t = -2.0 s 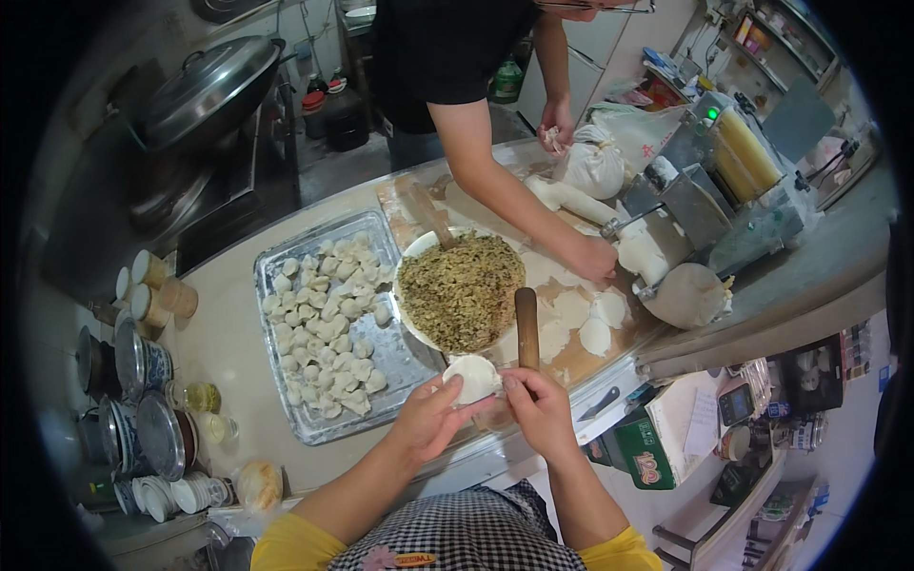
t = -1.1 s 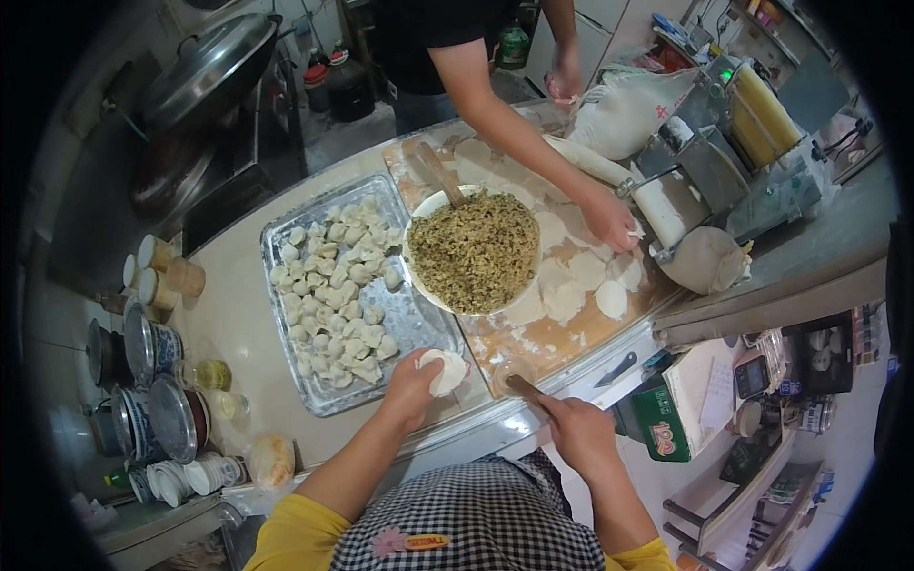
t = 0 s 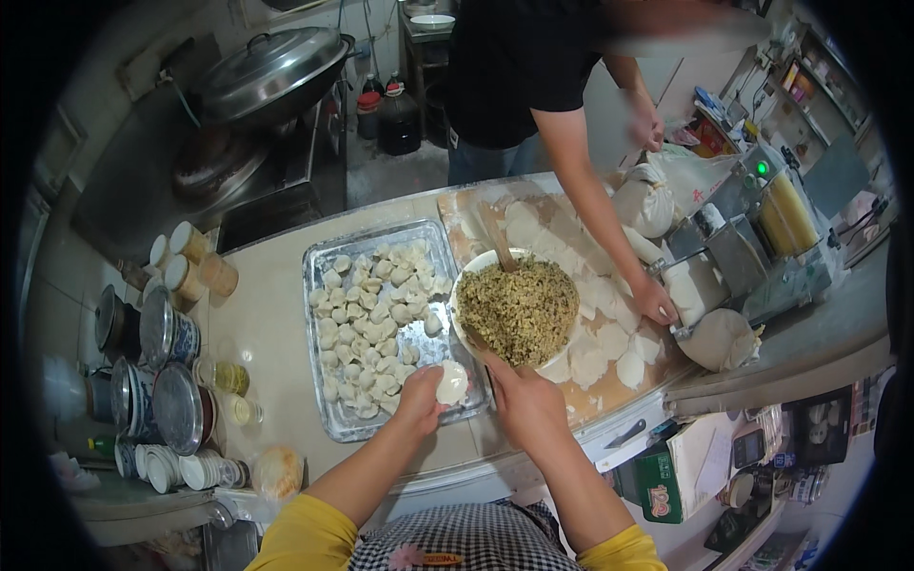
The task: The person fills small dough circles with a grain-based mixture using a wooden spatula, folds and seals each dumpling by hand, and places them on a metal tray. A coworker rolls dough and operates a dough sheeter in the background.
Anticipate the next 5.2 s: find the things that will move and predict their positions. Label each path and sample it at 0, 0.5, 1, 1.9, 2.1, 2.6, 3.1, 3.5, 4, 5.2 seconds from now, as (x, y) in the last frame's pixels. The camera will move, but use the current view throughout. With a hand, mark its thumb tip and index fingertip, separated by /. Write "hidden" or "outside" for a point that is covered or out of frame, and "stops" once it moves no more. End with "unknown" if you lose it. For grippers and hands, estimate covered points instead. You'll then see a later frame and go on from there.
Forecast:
wooden spatula: (486, 357) (481, 350) (477, 362) (450, 392) (454, 403) (551, 377) (545, 374) (508, 380) (546, 371) (482, 429)
round dumpling wrapper: (450, 381) (463, 347) (462, 349) (441, 374) (434, 367) (486, 423) (494, 433) (490, 426) (486, 418) (445, 471)
left hand: (443, 371)/(453, 366) (450, 318)/(477, 320) (440, 317)/(472, 314) (400, 347)/(440, 350) (398, 340)/(440, 343) (499, 431)/(505, 407) (491, 414)/(513, 415) (491, 428)/(505, 427) (476, 398)/(498, 402) (428, 466)/(429, 462)
right hand: (498, 386)/(490, 356) (493, 371)/(484, 351) (492, 400)/(487, 372) (470, 431)/(460, 401) (476, 442)/(467, 410) (502, 420)/(509, 417) (503, 420)/(503, 399) (502, 422)/(485, 406) (500, 421)/(505, 414) (487, 465)/(482, 452)

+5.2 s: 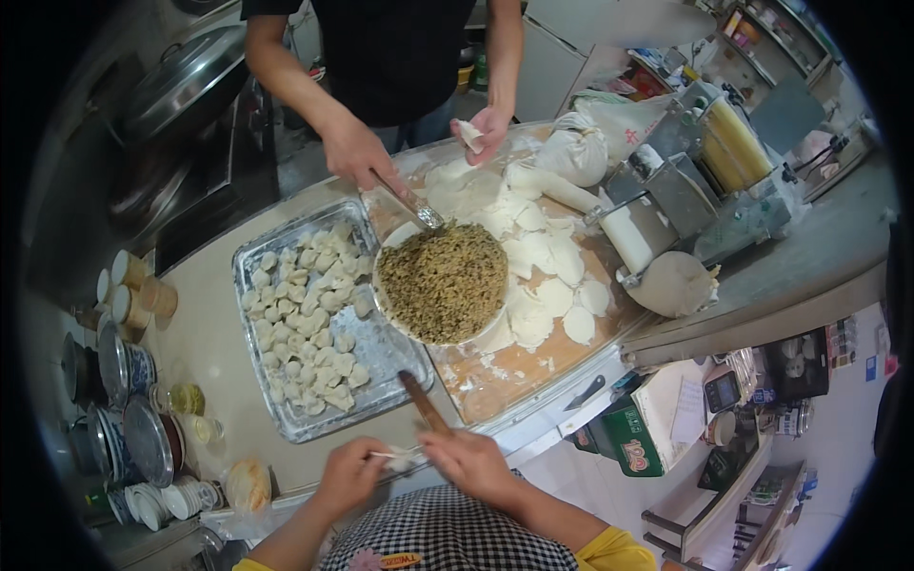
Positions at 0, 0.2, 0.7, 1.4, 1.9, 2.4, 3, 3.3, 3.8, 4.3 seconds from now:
wooden spatula: (427, 410) (541, 309) (573, 269) (480, 326) (416, 336) (406, 298) (404, 342) (411, 343) (395, 359) (389, 379)
round dumpling wrapper: (398, 458) (303, 424) hidden hidden hidden hidden hidden hidden hidden hidden
round dumpling wrapper: hidden hidden hidden (436, 402) (378, 379) (392, 340) (392, 325) (393, 326) (383, 342) (372, 350)
left hand: (381, 455)/(382, 450) (295, 426)/(294, 417) (343, 418)/(344, 390) (427, 392)/(448, 377) (381, 371)/(389, 369) (392, 326)/(394, 320) (374, 284)/(409, 286) (371, 290)/(404, 291) (351, 314)/(385, 311) (327, 325)/(372, 321)
right hand: (438, 447)/(431, 434) (519, 345)/(518, 336) (555, 304)/(557, 302) (459, 377)/(460, 362) (448, 370)/(429, 341) (403, 320)/(404, 304) (422, 373)/(410, 348) (430, 378)/(419, 350) (414, 397)/(401, 364) (419, 417)/(399, 385)

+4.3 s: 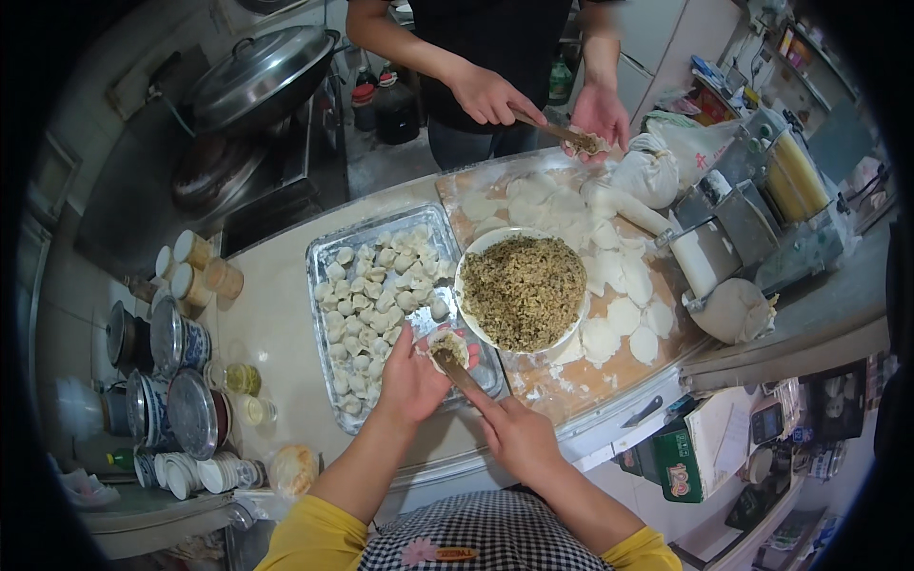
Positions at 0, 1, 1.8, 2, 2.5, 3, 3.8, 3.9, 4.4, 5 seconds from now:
wooden spatula: (463, 380) (572, 362) (504, 365) (549, 344) (546, 355) (533, 382) (517, 420) (518, 420) (620, 323) (631, 313)
round dumpling wrapper: (447, 351) (504, 406) (496, 417) (489, 406) (506, 423) (495, 446) (485, 473) (491, 473) (374, 397) (359, 403)
left hand: (405, 323)/(450, 323) (501, 407)/(510, 393) (491, 415)/(511, 411) (476, 387)/(502, 384) (497, 421)/(498, 411) (487, 441)/(491, 436) (495, 463)/(495, 458) (488, 464)/(488, 459) (366, 405)/(364, 389) (451, 419)/(461, 396)
right hand: (486, 419)/(472, 386) (519, 401)/(526, 397) (506, 408)/(489, 390) (518, 395)/(510, 383) (516, 420)/(517, 412) (512, 444)/(513, 432) (508, 466)/(509, 461) (503, 466)/(503, 459) (584, 352)/(589, 347) (600, 336)/(604, 337)

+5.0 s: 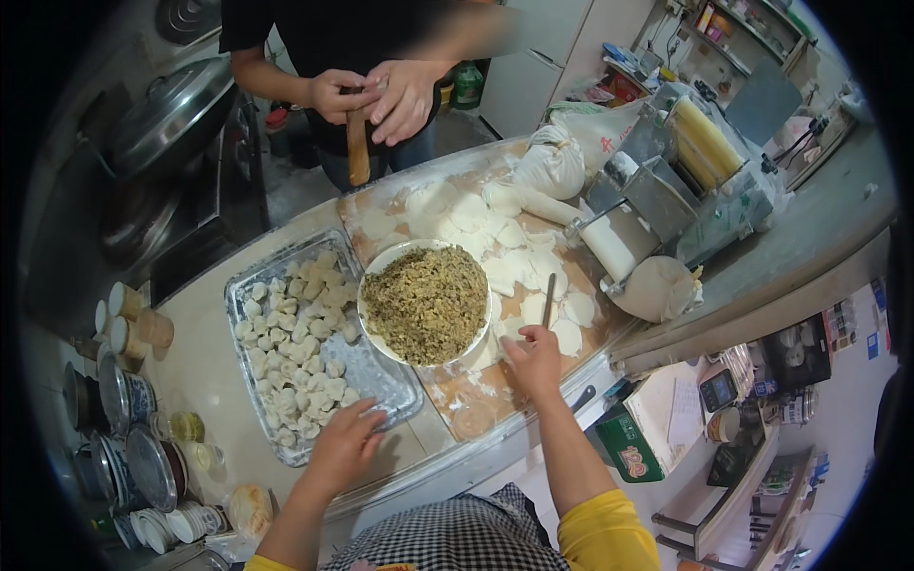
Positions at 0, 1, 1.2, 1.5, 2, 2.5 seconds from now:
wooden spatula: (547, 308) (477, 349) (444, 366) (550, 325) (439, 374) (512, 370)
round dumpling wrapper: hidden (428, 422) (444, 440) (438, 420) (435, 437) (387, 397)
left hand: (378, 440)/(382, 417) (429, 420)/(431, 411) (437, 440)/(441, 421) (429, 423)/(443, 407) (412, 390)/(468, 396) (382, 389)/(385, 379)
right hand: (518, 336)/(523, 336) (455, 416)/(455, 393) (444, 426)/(446, 410) (528, 376)/(526, 367) (448, 427)/(445, 416) (517, 390)/(507, 359)

